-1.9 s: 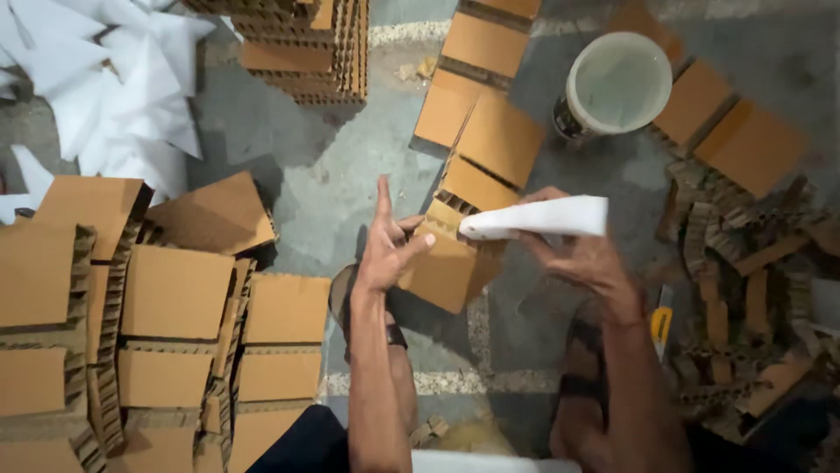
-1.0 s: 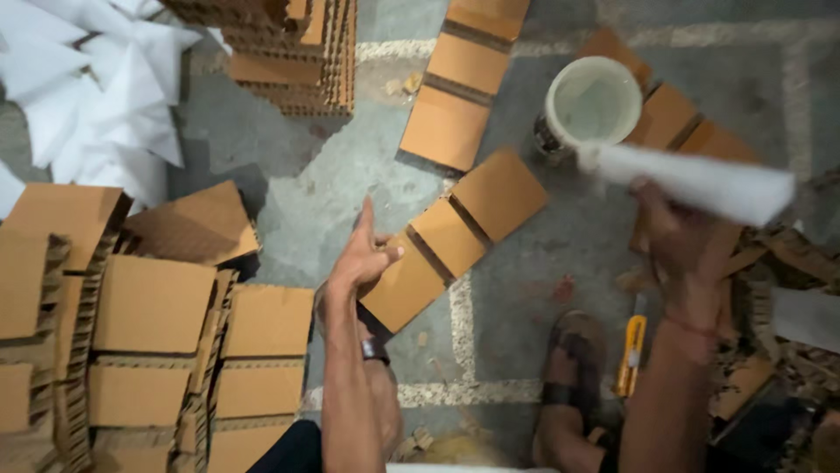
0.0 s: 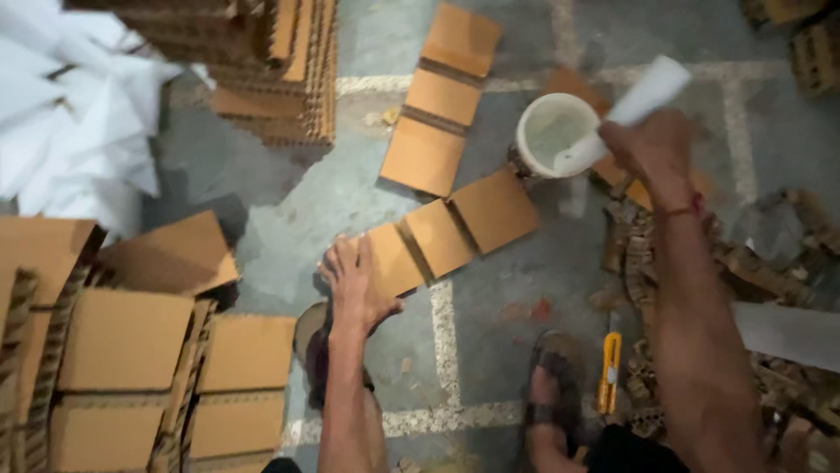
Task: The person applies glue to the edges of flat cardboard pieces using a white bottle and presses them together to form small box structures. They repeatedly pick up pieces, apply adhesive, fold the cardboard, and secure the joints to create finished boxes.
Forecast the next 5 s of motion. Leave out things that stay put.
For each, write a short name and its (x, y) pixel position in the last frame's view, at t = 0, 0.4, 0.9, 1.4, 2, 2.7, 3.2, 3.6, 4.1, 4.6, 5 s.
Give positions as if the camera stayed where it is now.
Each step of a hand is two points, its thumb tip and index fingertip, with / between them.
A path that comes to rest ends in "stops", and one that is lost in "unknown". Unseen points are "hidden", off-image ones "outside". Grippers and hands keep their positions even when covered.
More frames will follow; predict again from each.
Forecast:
three-panel honeycomb cardboard strip: (437, 238) (436, 242) (437, 241) (436, 241) (435, 241) (439, 235) (437, 248) (463, 232) (437, 245) (437, 239) (461, 223)
white foam glue applicator: (627, 112) (556, 224) (501, 232) (483, 206) (447, 283) (377, 268) (408, 301) (380, 241) (420, 299) (412, 272) (409, 261)
left hand: (400, 305)/(362, 235) (391, 298)/(360, 237) (394, 300)/(361, 238) (395, 302)/(360, 240) (400, 315)/(362, 254) (398, 309)/(369, 257) (400, 308)/(365, 255) (394, 304)/(365, 255) (397, 307)/(366, 253) (399, 313)/(365, 254) (388, 289)/(364, 249)
right hand: (606, 131)/(623, 138) (547, 228)/(558, 219) (488, 231)/(500, 223) (480, 209)/(483, 200) (438, 286)/(449, 272) (377, 259)/(385, 244) (409, 303)/(424, 299) (379, 245)/(393, 242) (414, 295)/(435, 295) (410, 279)/(426, 275) (399, 264)/(414, 256)

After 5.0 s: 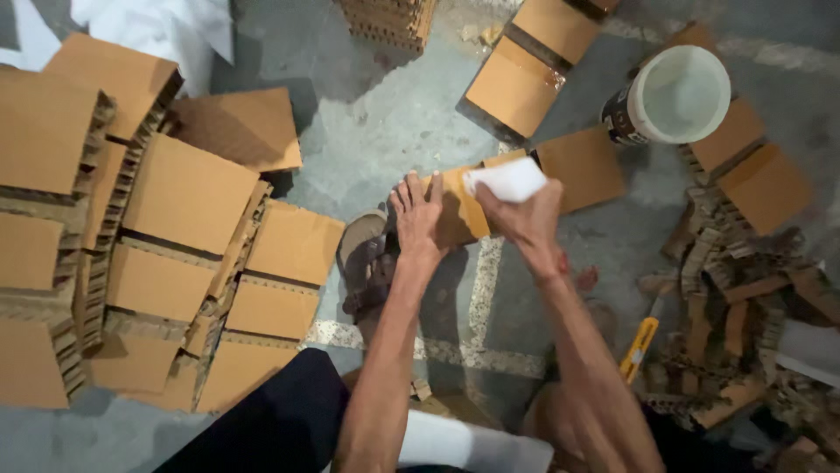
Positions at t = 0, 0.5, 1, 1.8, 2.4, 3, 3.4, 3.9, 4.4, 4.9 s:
three-panel honeycomb cardboard strip: (541, 167) (516, 186) (515, 189) (517, 190) (519, 188) (516, 187) (517, 186) (519, 196) (509, 187) (496, 194)
white foam glue applicator: (507, 180) (499, 227) (595, 133) (580, 146) (607, 211) (683, 174) (677, 182) stops
left hand: (441, 215)/(433, 165) (452, 241)/(436, 171) (452, 244)/(436, 170) (454, 247)/(438, 173) (456, 244)/(439, 171) (451, 244)/(437, 170) (459, 241)/(429, 168) (484, 197)/(465, 175) (489, 193)/(468, 175) (477, 196)/(464, 183)
right hand: (481, 186)/(495, 182) (480, 234)/(497, 230) (562, 141)/(583, 133) (562, 150)/(574, 142) (582, 224)/(597, 208) (691, 179)/(671, 172) (603, 180)/(622, 173) (548, 217)/(569, 210) (516, 219)/(548, 203) (504, 224)/(543, 206)

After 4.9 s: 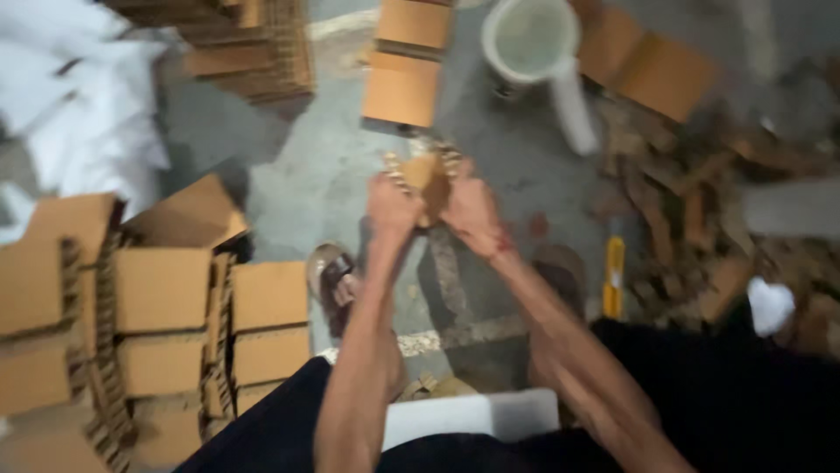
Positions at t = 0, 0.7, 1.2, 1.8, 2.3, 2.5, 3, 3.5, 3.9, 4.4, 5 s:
three-panel honeycomb cardboard strip: (423, 180) (439, 183) (430, 183) (427, 188) (420, 188) (427, 193) (427, 201) (424, 204) (420, 207) (396, 194) (402, 196)
left hand: (410, 188)/(397, 182) (459, 178)/(378, 157) (458, 175)/(376, 155) (455, 174)/(385, 161) (438, 231)/(386, 197) (425, 232)/(390, 200) (403, 229)/(394, 205) (404, 229)/(392, 205) (409, 228)/(395, 203) stops
right hand: (437, 203)/(464, 174) (540, 216)/(540, 208) (552, 216)/(565, 216) (503, 168)/(500, 171) (493, 189)/(485, 190) (498, 188)/(495, 186) (495, 187)/(489, 188) (487, 186)/(481, 188) (492, 154)/(483, 153) (443, 166)/(440, 165) (443, 163)/(434, 162)

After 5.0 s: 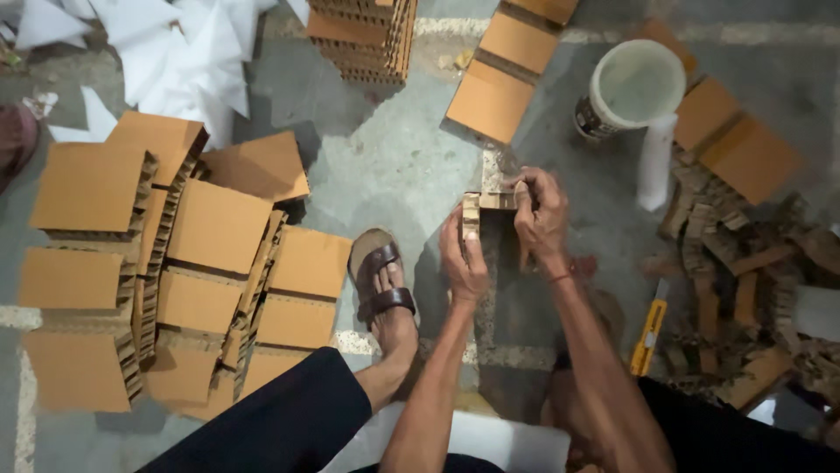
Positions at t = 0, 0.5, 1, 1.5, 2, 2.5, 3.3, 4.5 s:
three-panel honeycomb cardboard strip: (496, 208) (520, 243) (520, 243) (520, 243) (507, 238) (504, 242) (492, 204) (503, 233)
yellow rubber band: hidden (512, 210) (476, 219) (492, 272) (496, 284) (497, 283) (498, 240) (506, 246)
left hand: (470, 234)/(461, 210) (527, 237)/(503, 199) (402, 206)/(426, 181) (441, 269)/(454, 198) (462, 280)/(456, 199) (459, 271)/(457, 207) (477, 238)/(461, 229) (479, 240)/(462, 233)
right hand: (524, 186)/(516, 183) (523, 214)/(521, 200) (563, 212)/(548, 199) (550, 280)/(544, 208) (524, 287)/(528, 219) (522, 280)/(533, 222) (515, 228)/(557, 189) (515, 265)/(555, 230)

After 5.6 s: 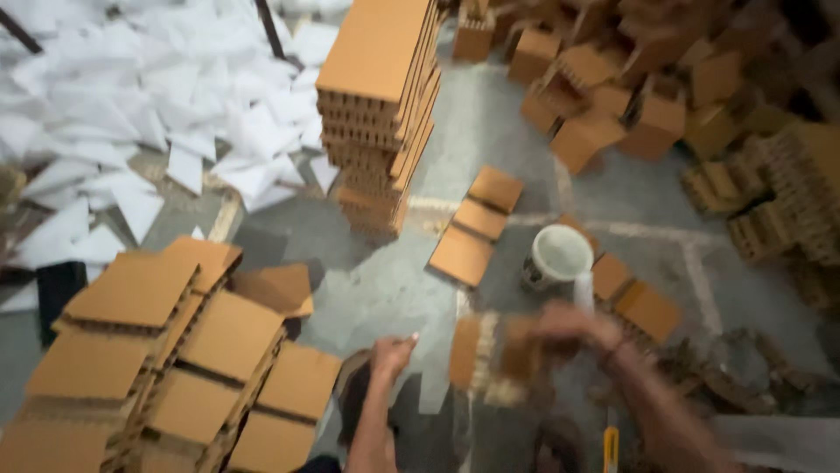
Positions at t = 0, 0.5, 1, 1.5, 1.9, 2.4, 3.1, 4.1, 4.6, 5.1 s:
three-panel honeycomb cardboard strip: (479, 221) (479, 221) (494, 170) (505, 159) (525, 250) (472, 302) (470, 281) (474, 284) (476, 292) (493, 265)
left hand: (418, 335)/(406, 355) (442, 291)/(420, 285) (475, 225)/(443, 212) (471, 186)/(481, 169) (447, 239)/(455, 216) (429, 285)/(418, 272) (438, 278)/(424, 268) (455, 289)/(443, 278) (456, 291)/(447, 281) (495, 315)/(460, 260)
right hand: (528, 295)/(526, 276) (578, 160)/(567, 140) (467, 336)/(469, 324) (534, 277)/(571, 243) (532, 325)/(535, 274) (513, 315)/(527, 300) (488, 311)/(510, 300) (475, 314)/(502, 290) (488, 299)/(507, 286) (491, 327)/(503, 309)

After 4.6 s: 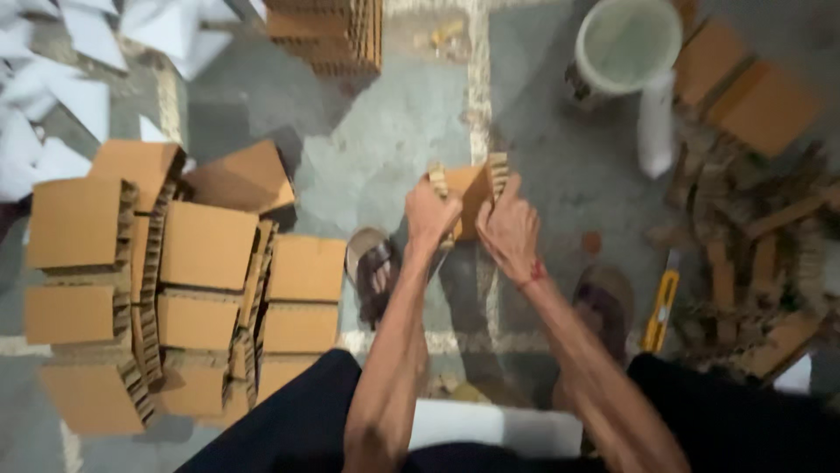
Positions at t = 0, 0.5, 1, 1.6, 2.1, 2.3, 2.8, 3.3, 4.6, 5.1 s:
three-panel honeycomb cardboard strip: (467, 197) (484, 159) (491, 159) (486, 165) (481, 169) stops
red rubber band: hidden hidden hidden hidden (539, 196) (531, 199) (503, 203) (455, 198) (480, 213) (480, 216)
left hand: (448, 193)/(437, 180) (490, 229)/(434, 166) (520, 200)/(425, 160) (516, 204)/(424, 160) (515, 203)/(417, 163) (498, 188)/(427, 150) (478, 200)/(493, 189) (367, 169)/(364, 136) (436, 200)/(436, 176) (450, 229)/(443, 214)
right hand: (487, 198)/(511, 177) (500, 221)/(512, 199) (529, 232)/(539, 198) (565, 241)/(575, 234) (554, 195)/(548, 196) (547, 198)/(542, 200) (526, 205)/(515, 195) (524, 192)/(514, 181) (508, 217)/(510, 151) (506, 218)/(504, 165)

